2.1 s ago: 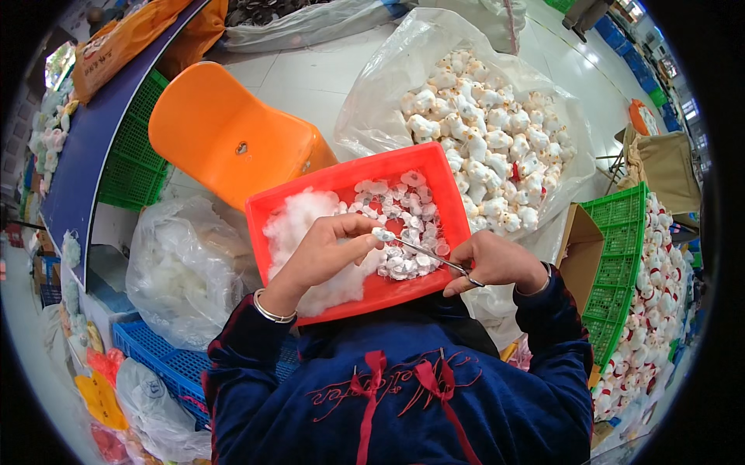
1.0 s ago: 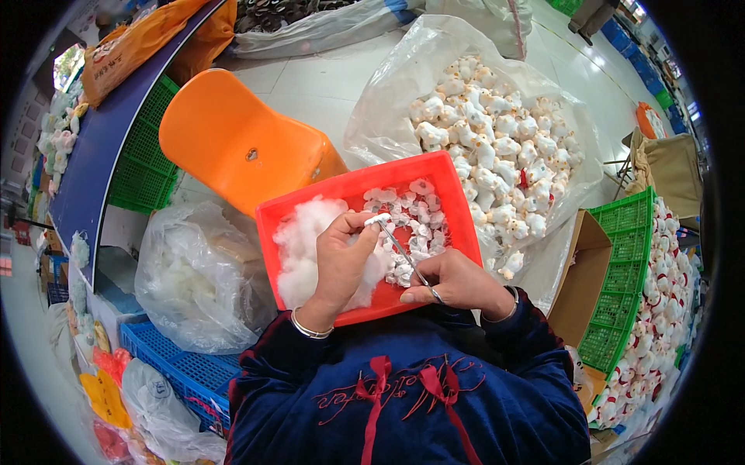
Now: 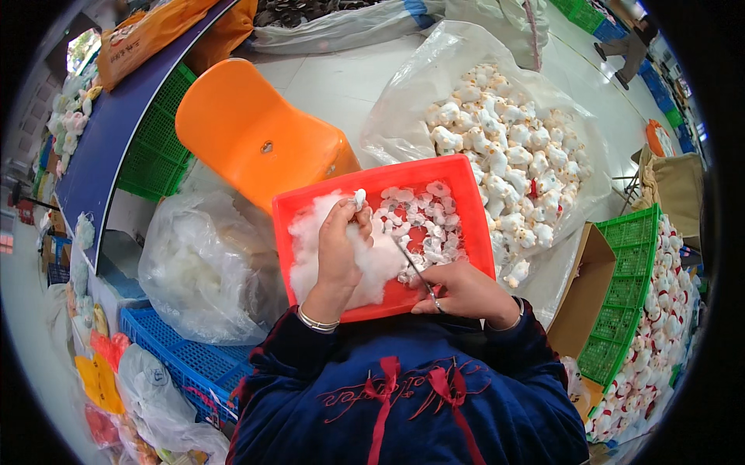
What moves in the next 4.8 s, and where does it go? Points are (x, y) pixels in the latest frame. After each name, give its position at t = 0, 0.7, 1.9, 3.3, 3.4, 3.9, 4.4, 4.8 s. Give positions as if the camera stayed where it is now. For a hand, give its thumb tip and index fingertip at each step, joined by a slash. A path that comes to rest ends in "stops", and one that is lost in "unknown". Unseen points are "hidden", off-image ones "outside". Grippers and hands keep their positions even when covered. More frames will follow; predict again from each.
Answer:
metal forceps: (417, 271) (446, 229) (424, 269) (446, 251) (447, 250) (444, 211) (396, 255) (405, 251)
small white fabric toy part: (360, 199) (368, 210) (335, 174) (398, 235) (398, 236) (358, 194) (315, 174) (330, 178)
tuft of white stuffing: hidden (403, 223) (380, 248) (405, 249) (406, 249) (377, 213) (339, 192) (350, 199)
left hand: (351, 204)/(360, 203) (363, 216)/(366, 211) (339, 186)/(343, 196) (397, 238)/(400, 240) (400, 237)/(405, 236) (359, 194)/(365, 194) (307, 177)/(323, 173) (322, 187)/(337, 180)
right hand: (414, 314)/(419, 290) (465, 261)/(466, 239) (449, 291)/(443, 273) (475, 274)/(466, 256) (477, 273)/(467, 256) (483, 248)/(469, 203) (418, 286)/(407, 255) (421, 282)/(419, 259)

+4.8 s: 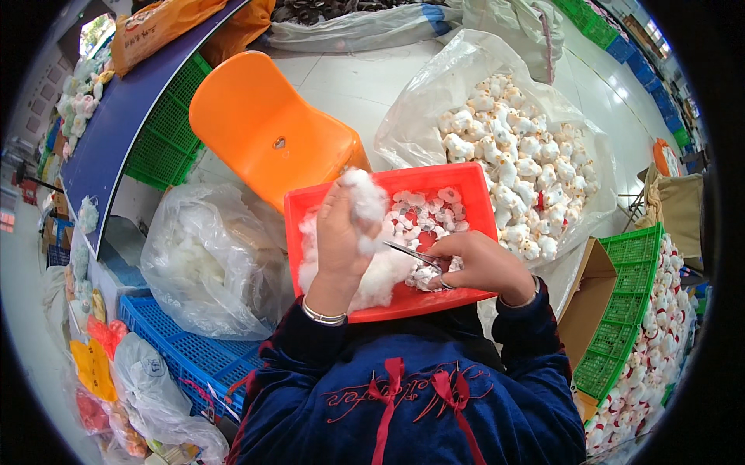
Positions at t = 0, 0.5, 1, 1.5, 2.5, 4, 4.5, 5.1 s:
metal forceps: (417, 256) (413, 257) (445, 234) (453, 234) (440, 229) (445, 225) (434, 217) (417, 241)
small white fabric toy part: (349, 178) (349, 181) (389, 222) (374, 222) (384, 222) (403, 212) (396, 207) (394, 198)
tuft of white stuffing: (368, 200) (368, 198) (404, 226) (397, 231) hidden hidden hidden hidden
left hand: (341, 187)/(356, 180) (342, 184)/(354, 178) (396, 221)/(399, 219) (392, 224)/(392, 224) (394, 219)/(396, 221) (403, 206)/(406, 210) (391, 203)/(394, 208) (394, 203)/(392, 197)
right hand: (430, 287)/(430, 264) (436, 287)/(432, 259) (472, 265)/(469, 239) (483, 264)/(478, 228) (481, 253)/(473, 222) (476, 255)/(467, 229) (466, 246)/(458, 210) (413, 282)/(422, 282)

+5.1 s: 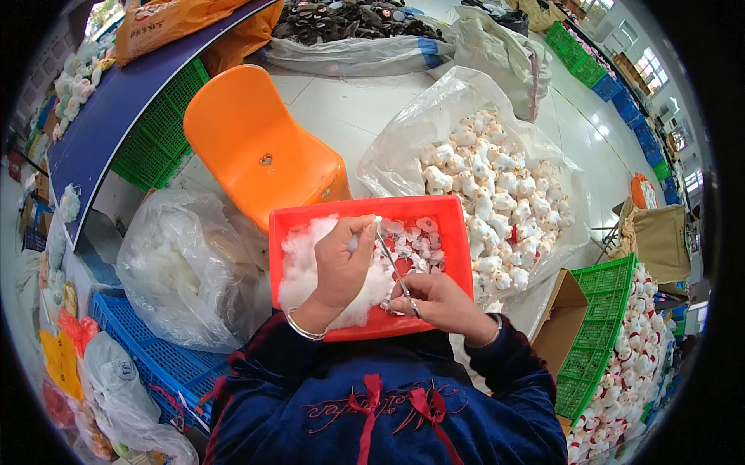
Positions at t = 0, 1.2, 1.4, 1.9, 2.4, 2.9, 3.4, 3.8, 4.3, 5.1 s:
metal forceps: (393, 265) (393, 245) (389, 250) (405, 249) (406, 249) (409, 260) (445, 233) (441, 224) (397, 254) (415, 266)
small white fabric toy part: (374, 223) (360, 216) (362, 217) (374, 232) (369, 236) (375, 237) (380, 252) (389, 246) (336, 225) (356, 238)
left hand: (374, 228)/(373, 222) (365, 225)/(362, 218) (365, 224)/(365, 219) (368, 230)/(373, 221) (363, 230)/(368, 227) (369, 235)/(376, 235) (371, 247)/(375, 242) (386, 254)/(389, 247) (330, 220)/(336, 229) (357, 236)/(360, 234)
right hand: (389, 303)/(396, 304) (402, 282)/(411, 263) (394, 291)/(406, 278) (423, 283)/(427, 257) (431, 284)/(432, 247) (423, 293)/(425, 273) (412, 278)/(423, 268) (398, 253)/(407, 251) (409, 299)/(415, 267) (430, 302)/(434, 275)

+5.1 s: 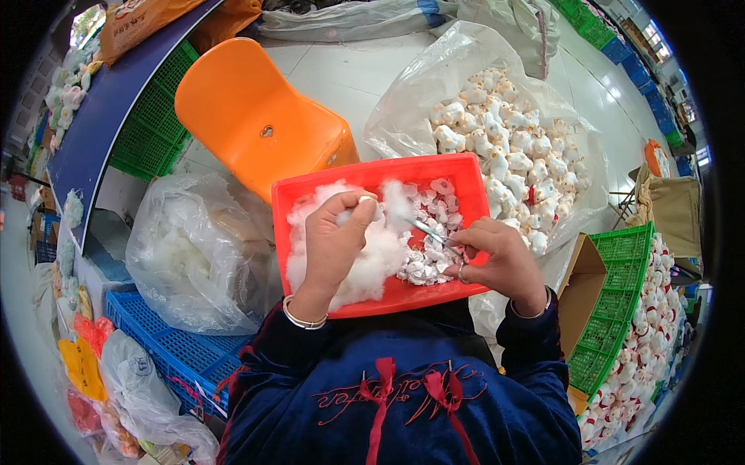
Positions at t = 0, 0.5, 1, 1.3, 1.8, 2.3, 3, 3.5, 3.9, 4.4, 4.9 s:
metal forceps: (433, 234) (427, 239) (428, 239) (430, 233) (429, 238) (433, 231) (433, 239) (429, 246) (432, 243) (429, 250) (421, 243)
small white fabric toy part: (367, 205) (364, 225) (368, 225) (378, 236) (368, 225) (360, 221) (358, 231) stops
tuft of white stuffing: (396, 201) (392, 213) (393, 223) (398, 230) (397, 228) (391, 219) (389, 220) (393, 222) (385, 226) (391, 239) (386, 238)
left hand: (368, 203)/(372, 200) (384, 219)/(386, 218) (386, 229)/(384, 229) (393, 239)/(392, 230) (390, 226)/(394, 223) (379, 218)/(378, 220) (379, 226)/(379, 230) (383, 232)/(386, 234) (373, 239)/(372, 234) (385, 236)/(386, 234) (379, 233)/(380, 229)
right hand: (450, 273)/(454, 243) (444, 274)/(448, 247) (457, 271)/(454, 239) (466, 268)/(458, 219) (456, 268)/(453, 242) (466, 258)/(460, 225) (463, 268)/(461, 245) (454, 272)/(453, 251) (459, 286)/(452, 237) (464, 276)/(454, 256) (457, 277)/(449, 234)

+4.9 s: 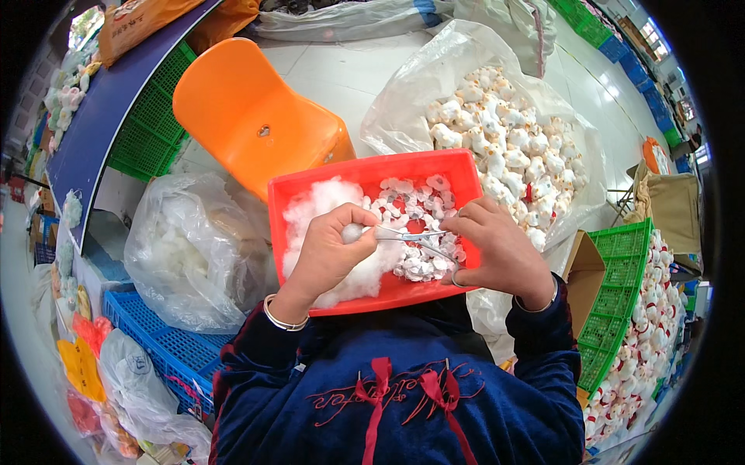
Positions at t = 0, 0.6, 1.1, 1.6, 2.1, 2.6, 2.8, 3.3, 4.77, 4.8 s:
metal forceps: (417, 238) (422, 229) (417, 235) (409, 233) (394, 254) (405, 227) (395, 225) (391, 234) (416, 229) (414, 227)
small white fabric toy part: (355, 232) (350, 225) (356, 227) (351, 219) (365, 225) (359, 201) (359, 201) (353, 202) (351, 214) (351, 214)
left hand: (375, 229)/(376, 225) (368, 222)/(369, 222) (378, 221)/(380, 220) (363, 212)/(362, 212) (374, 214)/(371, 207) (362, 207)/(366, 202) (366, 207)/(368, 203) (360, 206)/(361, 202) (355, 213)/(356, 212) (356, 213)/(357, 212)
right hand: (453, 272)/(445, 229) (454, 262)/(449, 219) (448, 261)/(440, 238) (436, 264)/(432, 231) (384, 281)/(381, 285) (413, 267)/(425, 233) (413, 266)/(421, 231) (399, 271)/(409, 260) (432, 273)/(435, 244) (432, 273)/(435, 244)

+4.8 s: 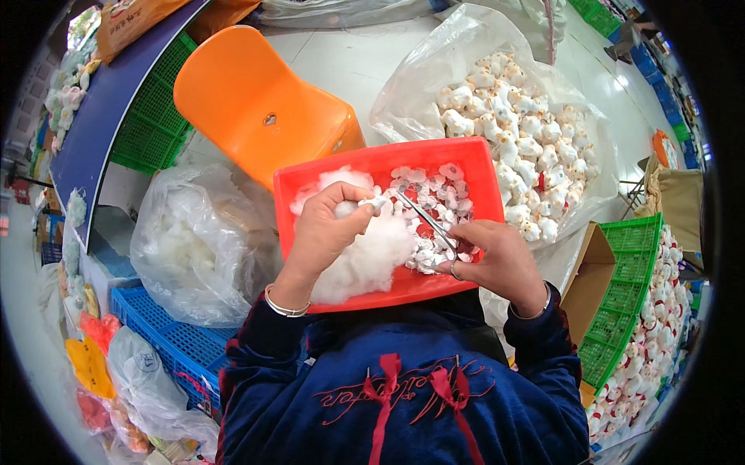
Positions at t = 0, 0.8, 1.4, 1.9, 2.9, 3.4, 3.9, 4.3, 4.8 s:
metal forceps: (427, 219) (410, 227) (417, 213) (430, 236) (444, 181) (452, 214) (449, 218) (446, 215) (442, 219)
small white fabric toy part: (362, 206) (359, 202) (386, 185) (372, 218) (399, 256) (393, 203) (390, 207) (391, 211) (384, 205)
left hand: (367, 205)/(368, 204) (370, 203)/(368, 195) (365, 205)/(372, 196) (389, 215)/(391, 218) (415, 265)/(417, 262) (409, 198)/(410, 201) (404, 201)/(401, 212) (408, 206)/(408, 210) (396, 199)/(402, 197)
right hand: (446, 267)/(450, 237) (425, 269)/(434, 243) (429, 257)/(439, 235) (455, 266)/(453, 240) (481, 192)/(480, 190) (496, 244)/(490, 217) (489, 248)/(486, 225) (475, 251)/(475, 201) (476, 254)/(474, 229)

